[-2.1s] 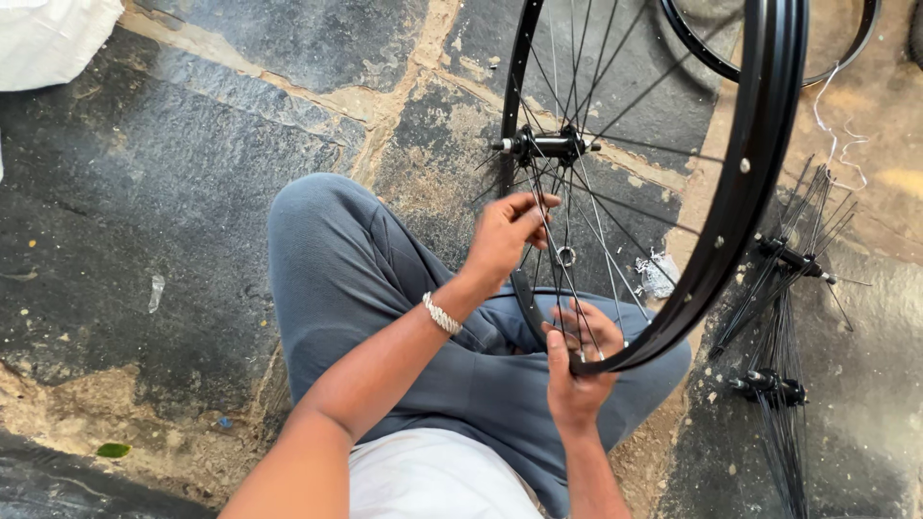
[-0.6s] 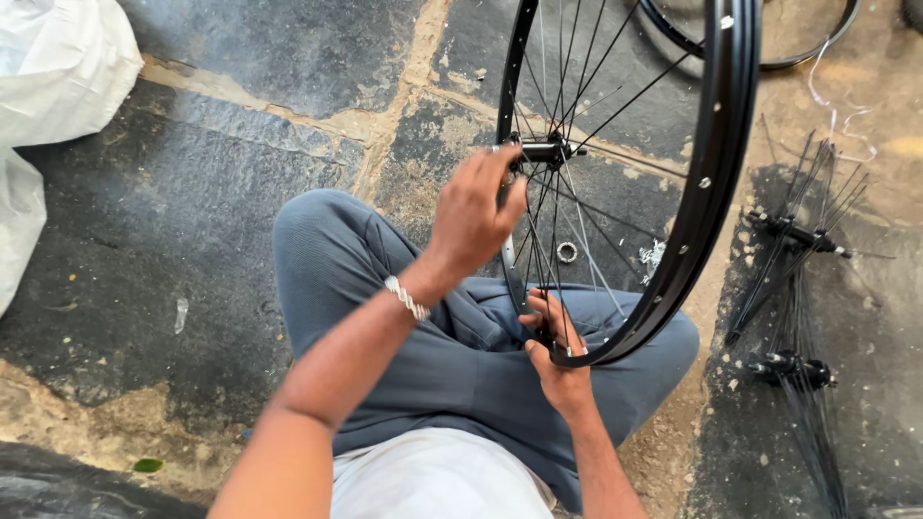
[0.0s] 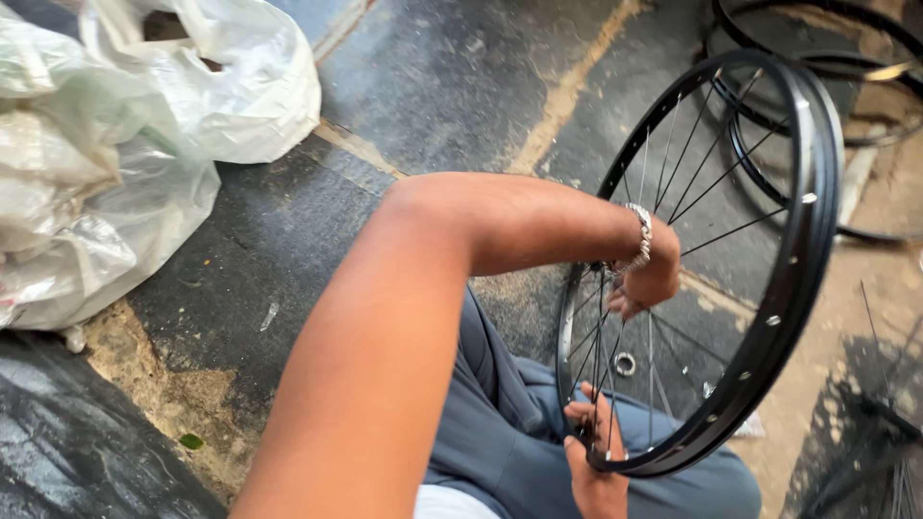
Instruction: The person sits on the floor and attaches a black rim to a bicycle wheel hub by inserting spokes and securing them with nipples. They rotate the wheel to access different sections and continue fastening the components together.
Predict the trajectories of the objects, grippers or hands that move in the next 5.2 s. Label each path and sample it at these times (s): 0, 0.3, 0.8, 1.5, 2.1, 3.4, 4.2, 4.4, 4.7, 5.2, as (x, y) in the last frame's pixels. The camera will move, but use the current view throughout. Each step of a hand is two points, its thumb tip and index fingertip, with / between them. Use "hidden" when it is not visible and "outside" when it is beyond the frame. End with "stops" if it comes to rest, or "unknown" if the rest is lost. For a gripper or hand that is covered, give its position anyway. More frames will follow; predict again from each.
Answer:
black spoked bicycle wheel: (685, 267) (654, 260) (660, 262) (684, 267) (676, 277) (663, 258) (661, 237) (675, 228) (671, 235) (669, 237)
left hand: (621, 321)/(607, 307) (584, 327)/(576, 314) (603, 348)/(589, 318) (650, 316)/(630, 305) (643, 337)/(628, 316) (638, 144)/(637, 199) (683, 77)/(670, 118) (690, 142)/(662, 156) (588, 208)/(575, 213) (575, 270)/(562, 263)
right hand: (570, 444)/(587, 393) (561, 432)/(582, 384) (565, 415)/(616, 383) (590, 405)/(601, 400) (752, 258)/(852, 193) (756, 341)/(778, 310) (685, 300)/(805, 205) (647, 349)/(720, 317) (701, 328)/(761, 294) (706, 272)/(771, 230)

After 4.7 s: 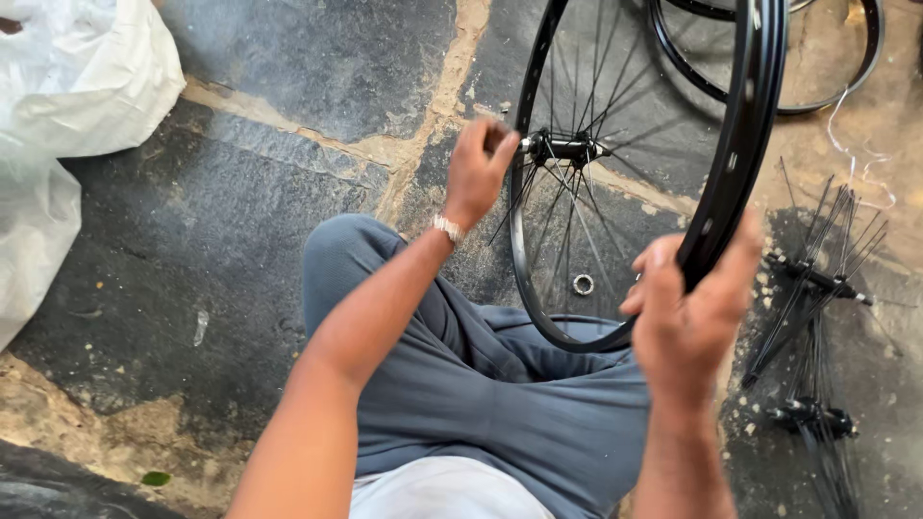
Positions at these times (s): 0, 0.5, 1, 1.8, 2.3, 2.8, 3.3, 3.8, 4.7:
black spoked bicycle wheel: (620, 150) (614, 149) (606, 138) (606, 154) (615, 160) (609, 160) (614, 145) (607, 129) (605, 126)
left hand: (524, 131)/(511, 138) (521, 199)/(506, 195) (525, 215)/(518, 224) (566, 212)/(556, 225) (509, 191)/(501, 185) (513, 172)/(510, 169) (509, 166)/(518, 148) (530, 147)/(537, 115) (535, 141)/(537, 143)
right hand: (662, 245)/(717, 197) (664, 187)/(726, 127) (637, 234)/(690, 216) (592, 288)/(589, 272) (590, 288)/(584, 280) (587, 291)/(584, 281) (602, 284)/(599, 273) (603, 247)/(606, 247) (613, 235)/(618, 238)

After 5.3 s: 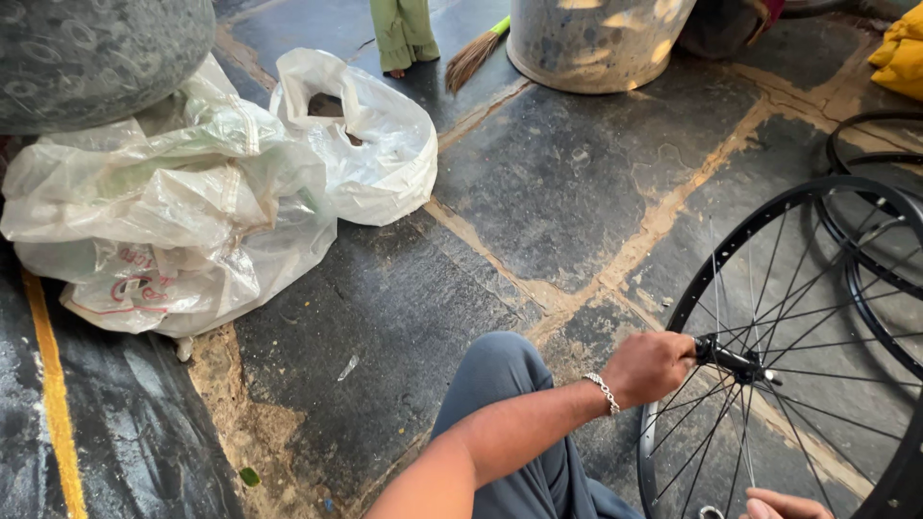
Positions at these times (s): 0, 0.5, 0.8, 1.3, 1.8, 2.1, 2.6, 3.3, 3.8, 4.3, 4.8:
black spoked bicycle wheel: (779, 363) (777, 365) (776, 367) (790, 377) (779, 392) (775, 391) (785, 398) (801, 411) (806, 419) (788, 414) (727, 395)
left hand: (691, 360)/(683, 366) (688, 360)/(693, 364) (685, 365)/(687, 365) (667, 366)/(692, 364) (682, 365)/(673, 371) (669, 372)/(670, 368) (673, 376)/(680, 378) (693, 392)/(702, 351) (688, 390)/(701, 373) (674, 391)/(669, 369) (655, 397)/(662, 390)
right hand: (748, 487)/(752, 493) (745, 483)/(750, 487) (741, 484)/(747, 489) outside outside outside outside outside outside outside (648, 517)/(642, 507)

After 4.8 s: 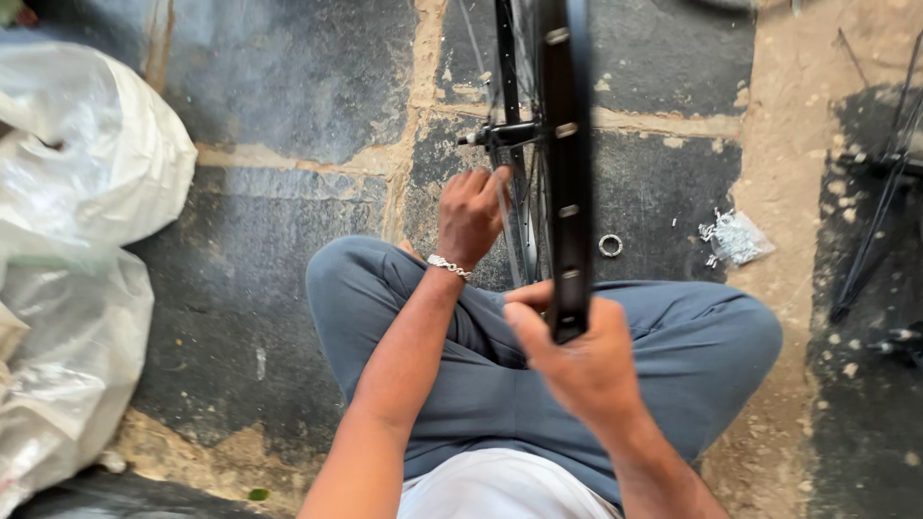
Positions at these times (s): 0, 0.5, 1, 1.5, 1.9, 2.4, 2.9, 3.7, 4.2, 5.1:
black spoked bicycle wheel: (541, 141) (474, 138) (472, 137) (469, 137) (474, 132) (491, 130) (534, 155) (574, 137) (585, 119) (566, 148)
left hand: (504, 183)/(504, 172) (452, 199)/(469, 172) (463, 173)/(477, 153) (467, 183)/(474, 178) (465, 216)/(475, 212) (418, 236)/(418, 223) (473, 219)/(487, 206) (686, 253)/(690, 220) (736, 241)/(753, 221) (677, 212)/(706, 217)
right hand: (513, 311)/(509, 304) (458, 327)/(478, 331) (456, 326)/(471, 333) (453, 323)/(472, 330) (458, 315)/(479, 325) (459, 310)/(483, 317) (503, 265)/(496, 272) (718, 220)/(722, 222) (784, 215)/(808, 190) (741, 256)/(744, 159)

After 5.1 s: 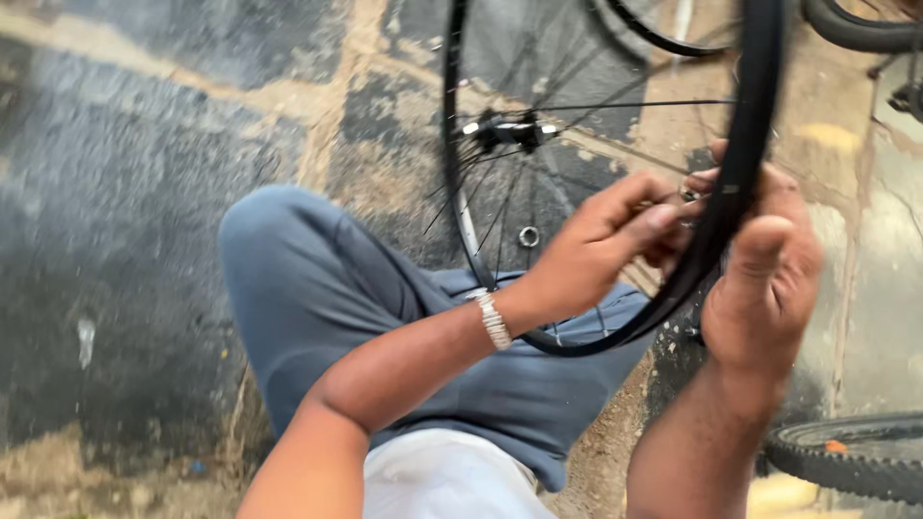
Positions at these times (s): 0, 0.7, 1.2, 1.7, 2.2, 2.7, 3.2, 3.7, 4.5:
black spoked bicycle wheel: (584, 137) (539, 152) (554, 154) (393, 127) (430, 122) (458, 123) (507, 118) (506, 102) (560, 136)
small clear bag of spoke nipples: (617, 244) (617, 244) (617, 244) (617, 244) (617, 244) (617, 244) (620, 249) (598, 254) (598, 250)
left hand: (666, 213)/(678, 221) (617, 237)/(620, 250) (508, 239)/(532, 229) (400, 265)/(401, 286) (416, 236)/(416, 276) (461, 268)/(455, 275) (475, 272)/(507, 265) (467, 275)/(503, 291) (548, 255)/(555, 266)
right hand: (773, 255)/(731, 180) (572, 321)/(590, 303) (573, 266)/(570, 257) (569, 223)/(575, 222) (572, 228)/(568, 227) (573, 236)/(573, 232) (582, 232)/(578, 229) (593, 227)/(592, 227) (613, 212)/(607, 211)

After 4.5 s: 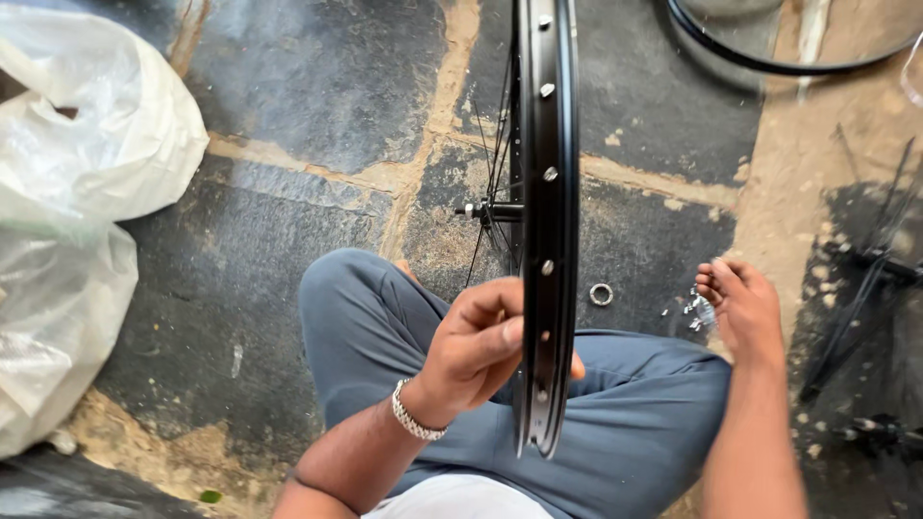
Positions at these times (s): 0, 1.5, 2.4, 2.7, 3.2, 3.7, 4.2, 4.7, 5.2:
black spoked bicycle wheel: (531, 211) (505, 214) (521, 199) (522, 196) (526, 195) (510, 205) (508, 210) (511, 213) (509, 218)
small silver spoke nipple: (715, 262) (587, 327) (648, 321) (651, 322) (648, 320) (605, 323) (607, 323) (604, 320) (598, 312)
left hand: (517, 325)/(533, 336) (579, 313)/(603, 318) (626, 308)/(659, 314) (640, 307)/(664, 297) (647, 294)/(671, 328) (605, 306)/(637, 316) (587, 310)/(629, 303) (601, 298)/(631, 311) (601, 294)/(637, 302)
right hand: (719, 267)/(712, 266) (591, 343)/(610, 319) (650, 330)/(679, 303) (665, 336)/(673, 296) (660, 330)/(667, 294) (618, 345)/(623, 306) (614, 341)/(633, 297) (612, 332)/(633, 290) (605, 327)/(625, 297)

